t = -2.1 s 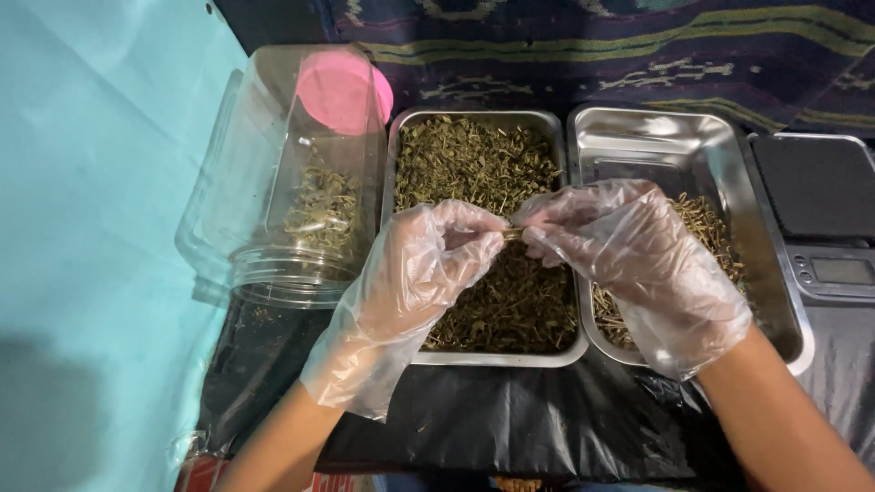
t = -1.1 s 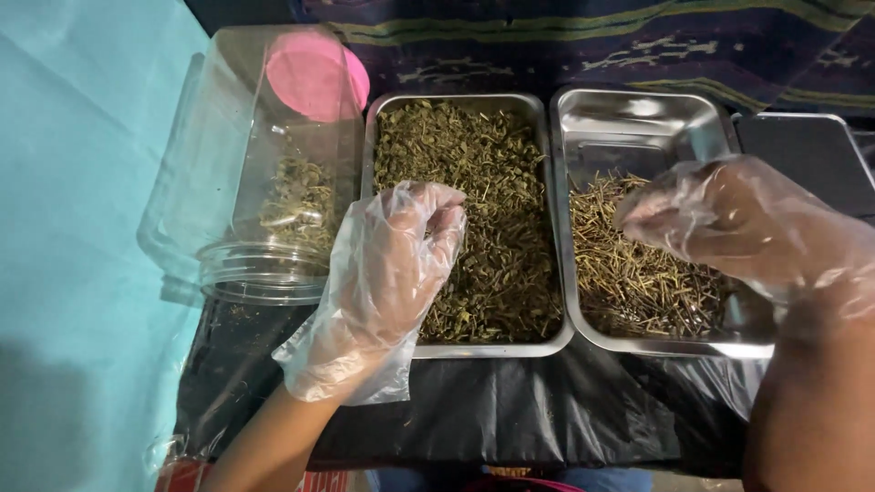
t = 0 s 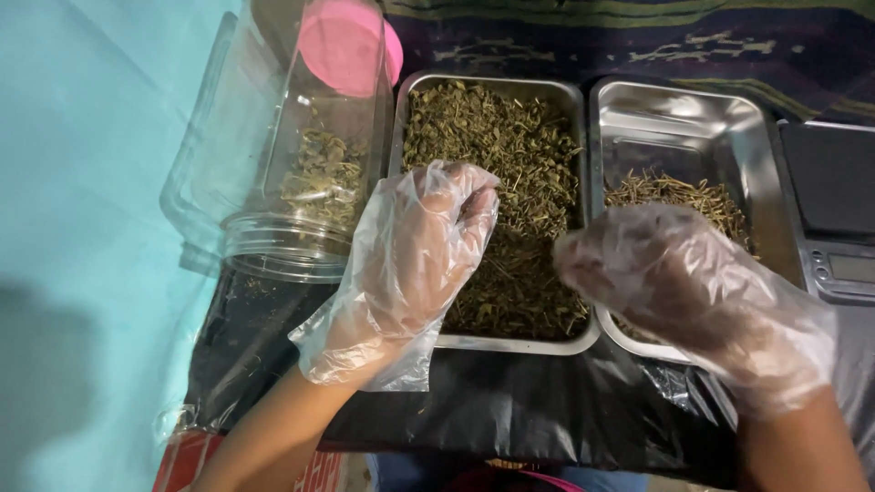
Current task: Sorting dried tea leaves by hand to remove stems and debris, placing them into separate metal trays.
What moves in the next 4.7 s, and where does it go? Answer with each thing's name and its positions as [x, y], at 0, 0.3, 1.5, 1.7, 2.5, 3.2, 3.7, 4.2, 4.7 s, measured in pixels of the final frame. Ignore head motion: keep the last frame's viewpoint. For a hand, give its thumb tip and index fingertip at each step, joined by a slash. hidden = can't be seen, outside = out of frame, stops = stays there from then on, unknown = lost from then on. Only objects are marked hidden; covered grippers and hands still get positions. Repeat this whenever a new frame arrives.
dried tea sprig: hidden hidden hidden hidden hidden [511, 245] [525, 231] [530, 221] [542, 217]
left hand: [486, 195]/[492, 191] [483, 192]/[489, 188] [478, 194]/[486, 187] [475, 192]/[483, 180] [474, 190]/[484, 207] [531, 254]/[527, 223] [517, 234]/[524, 229] [519, 242]/[529, 219] [518, 251]/[521, 221]
right hand: [612, 244]/[565, 265] [663, 280]/[566, 246] [538, 234]/[506, 203] [732, 182]/[590, 195] [589, 179]/[627, 199] [772, 118]/[610, 147] [710, 143]/[605, 229] [688, 161]/[586, 158] [584, 213]/[620, 201]

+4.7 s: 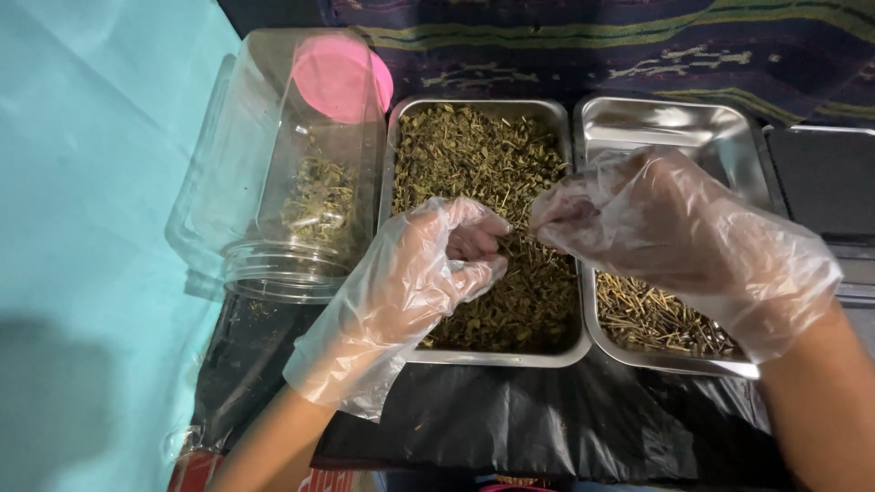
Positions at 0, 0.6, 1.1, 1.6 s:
left hand: [502, 266]/[505, 237] [476, 240]/[492, 218] [474, 236]/[484, 226] [488, 260]/[491, 239]
right hand: [570, 226]/[606, 213] [661, 189]/[627, 180] [567, 218]/[492, 231] [564, 213]/[489, 234]

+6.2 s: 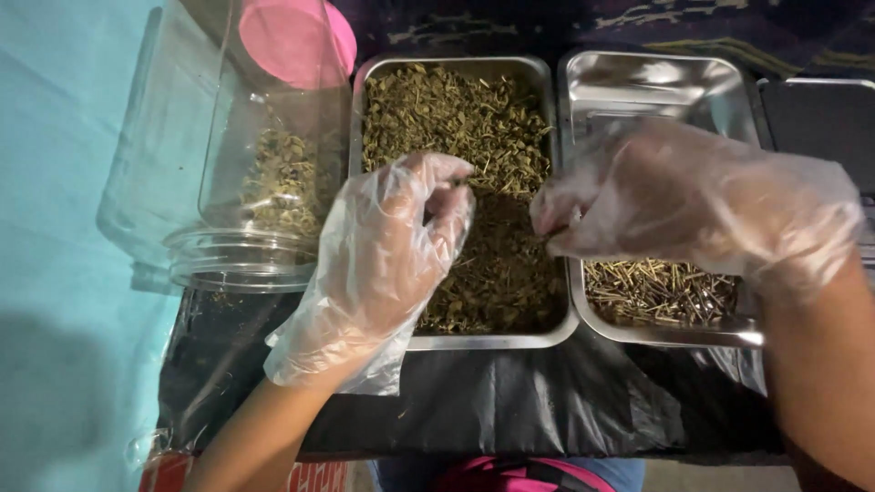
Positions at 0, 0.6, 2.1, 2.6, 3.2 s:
dried tea sprig: hidden [519, 196] [499, 180] [499, 178] [483, 188]
left hand: [459, 190]/[465, 171] [525, 251]/[502, 179] [480, 195]/[492, 172] [484, 202]/[490, 176] [479, 205]/[481, 178]
right hand: [555, 256]/[537, 247] [642, 158]/[574, 178] [569, 175]/[523, 169] [582, 147]/[576, 120] [648, 207]/[549, 145]

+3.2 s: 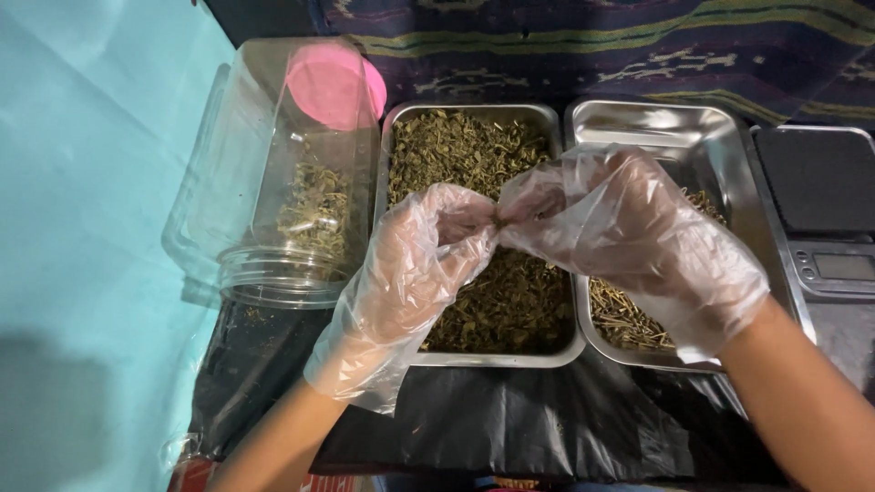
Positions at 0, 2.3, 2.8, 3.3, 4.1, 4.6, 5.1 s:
left hand: [492, 237]/[494, 213] [493, 243]/[501, 237] [487, 246]/[491, 230] [489, 242]/[495, 236] [483, 234]/[488, 239] [477, 230]/[482, 237] [488, 249]/[494, 241]
right hand: [642, 241]/[554, 186] [625, 306]/[547, 274] [561, 281]/[590, 271] [618, 244]/[607, 236] [588, 331]/[525, 316] [620, 260]/[549, 253] [550, 312]/[526, 303]

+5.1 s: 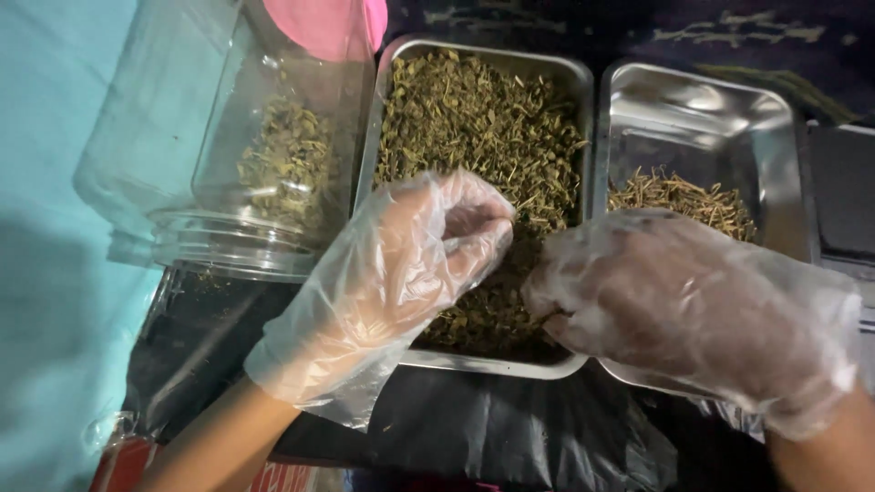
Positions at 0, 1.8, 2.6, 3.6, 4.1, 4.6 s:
left hand: [503, 239]/[512, 231] [249, 284]/[297, 211] [541, 79]/[595, 105] [494, 124]/[490, 129] [511, 139]/[521, 143] [568, 236]/[567, 166]
right hand: [556, 311]/[528, 294] [658, 191]/[662, 180] [528, 325]/[480, 238] [645, 223]/[589, 218] [606, 259]/[511, 272] outside/[759, 189]

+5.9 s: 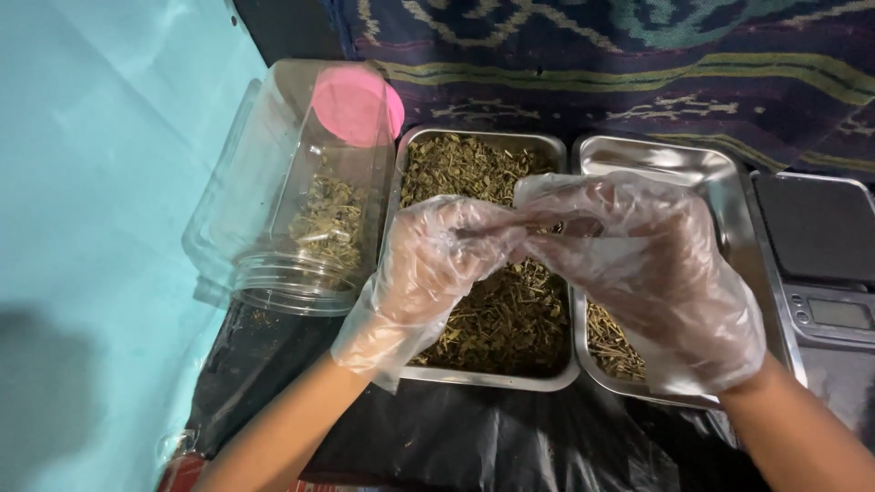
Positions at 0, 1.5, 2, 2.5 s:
left hand: [515, 240]/[518, 224] [486, 255]/[507, 225] [496, 220]/[508, 203] [495, 219]/[503, 201]
right hand: [495, 284]/[464, 209] [620, 182]/[503, 213] [708, 242]/[668, 263] [581, 242]/[516, 248]

